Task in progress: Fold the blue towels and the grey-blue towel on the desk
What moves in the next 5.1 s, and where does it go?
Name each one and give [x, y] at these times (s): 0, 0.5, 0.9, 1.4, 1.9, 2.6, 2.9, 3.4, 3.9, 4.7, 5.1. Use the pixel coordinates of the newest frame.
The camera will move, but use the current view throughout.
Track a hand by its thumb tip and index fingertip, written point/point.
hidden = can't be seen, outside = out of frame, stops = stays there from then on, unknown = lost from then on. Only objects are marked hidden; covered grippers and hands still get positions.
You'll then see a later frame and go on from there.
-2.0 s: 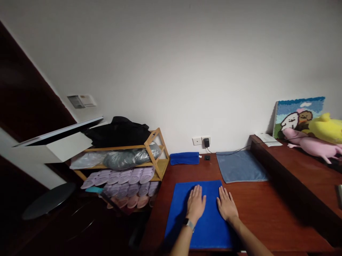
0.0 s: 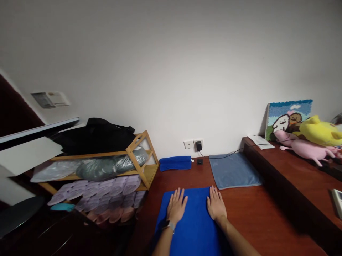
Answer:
blue towel: [191, 223] [187, 226] [190, 223] [189, 220] [181, 226] outside outside outside [249, 167] [242, 190] [241, 190]
grey-blue towel: [234, 171] [234, 171] [234, 171] [234, 172] [235, 191] [243, 199] [243, 199] [243, 199] [243, 199] hidden hidden
left hand: [186, 198]/[183, 189] [173, 199]/[168, 191] [172, 199]/[168, 190] [170, 200]/[167, 191] [162, 215]/[162, 203] outside outside outside [213, 160]/[212, 160] [221, 216]/[223, 211] [216, 216]/[221, 207]
right hand: [208, 197]/[210, 188] [208, 198]/[211, 188] [211, 193]/[210, 183] [215, 193]/[217, 184] [214, 222]/[215, 208] outside outside [317, 250]/[292, 233] [277, 151]/[270, 147] [274, 207]/[269, 205] [270, 201]/[268, 202]

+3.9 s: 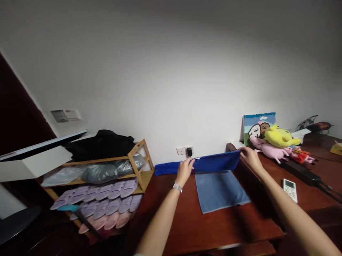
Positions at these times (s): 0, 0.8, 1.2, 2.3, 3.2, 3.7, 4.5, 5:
blue towel: [216, 162] [219, 186] [219, 186] [219, 188] [219, 182] [218, 175] stops
blue towel: [168, 169] [168, 169] [168, 169] [168, 169] [168, 169] [168, 169] [168, 174] [169, 208]
left hand: [194, 160]/[195, 160] [204, 209]/[207, 206] [200, 209]/[205, 202] [202, 182]/[202, 177] [158, 206]/[158, 198] [157, 207]/[158, 198] [156, 208]/[158, 199] [171, 221]/[175, 215]
right hand: [241, 152]/[238, 150] [246, 199]/[244, 198] [245, 195]/[244, 197] [232, 169]/[232, 169] [213, 186]/[214, 179] [214, 182]/[214, 176] [171, 186]/[173, 180] [177, 249]/[175, 231]

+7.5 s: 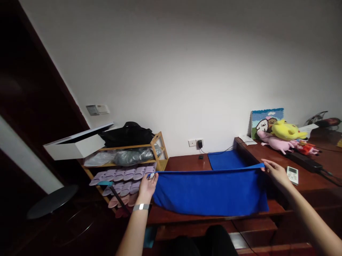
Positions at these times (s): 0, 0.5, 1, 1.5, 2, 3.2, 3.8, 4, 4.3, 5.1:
blue towel: [211, 192] [206, 191] [206, 197] [206, 196] [206, 194] [205, 197] [206, 198] [205, 196] [206, 198] [207, 198]
left hand: [150, 175]/[149, 174] [156, 204]/[156, 209] [157, 215]/[154, 219] [167, 187]/[167, 186] [173, 184]/[172, 180] stops
right hand: [263, 162]/[260, 160] [260, 198]/[257, 198] [262, 209]/[259, 207] [242, 175]/[243, 178] [240, 176]/[239, 174] [239, 182]/[239, 177] [241, 185]/[242, 179] [211, 181]/[211, 176] [200, 185]/[201, 179] [239, 181]/[240, 176]

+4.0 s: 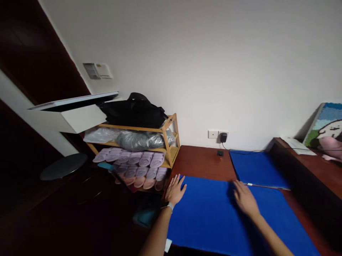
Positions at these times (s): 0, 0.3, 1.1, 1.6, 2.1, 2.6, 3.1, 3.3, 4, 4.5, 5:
left hand: [185, 185]/[184, 176] [184, 183]/[184, 175] [184, 183]/[183, 174] [183, 183]/[182, 175] [183, 182]/[183, 174] [183, 183]/[182, 174] [183, 182]/[182, 174] [183, 182]/[182, 174] [183, 182]/[183, 174] [183, 181]/[182, 173] [185, 206]/[185, 194]
right hand: [236, 191]/[235, 182] [220, 192]/[220, 182] [273, 198]/[274, 190] [218, 192]/[219, 182] [276, 201]/[275, 191] [234, 190]/[234, 180] [259, 197]/[258, 188] [276, 200]/[277, 192] [230, 192]/[230, 182] [272, 199]/[274, 191] [236, 212]/[235, 197]

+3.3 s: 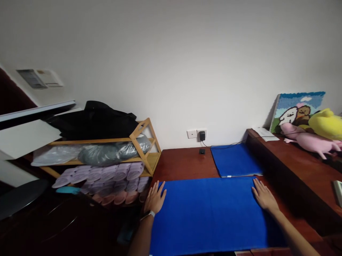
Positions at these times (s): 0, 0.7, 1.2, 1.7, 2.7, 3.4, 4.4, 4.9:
left hand: [165, 189]/[164, 181] [165, 190]/[164, 181] [164, 189]/[164, 180] [167, 216]/[167, 202] [164, 221]/[164, 206] [164, 220]/[164, 206] [167, 190]/[165, 181] [166, 189]/[164, 181]
right hand: [254, 188]/[254, 180] [212, 190]/[212, 180] [250, 188]/[251, 179] [217, 209]/[216, 194] [263, 212]/[261, 197] [243, 191]/[242, 182] [232, 188]/[230, 179] [254, 182]/[251, 176]

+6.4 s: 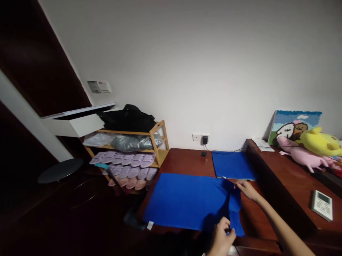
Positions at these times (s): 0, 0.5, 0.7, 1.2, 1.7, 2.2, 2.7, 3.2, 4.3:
blue towel: [195, 202] [181, 204] [177, 207] [175, 206] [172, 206] [171, 194] [190, 213] [216, 202] [189, 198]
left hand: [236, 231]/[232, 228] [164, 220]/[161, 227] [149, 219]/[149, 226] [142, 228]/[144, 226] [138, 218]/[140, 217] [140, 187]/[141, 183] [152, 176]/[153, 172] [190, 220]/[187, 214] [157, 212]/[158, 211]
right hand: [236, 183]/[235, 188] [182, 168]/[180, 168] [168, 170]/[166, 169] [163, 178]/[160, 178] [165, 170]/[165, 171] [206, 161]/[205, 158] [224, 172]/[222, 168] [247, 164]/[245, 160] [205, 211]/[206, 199]

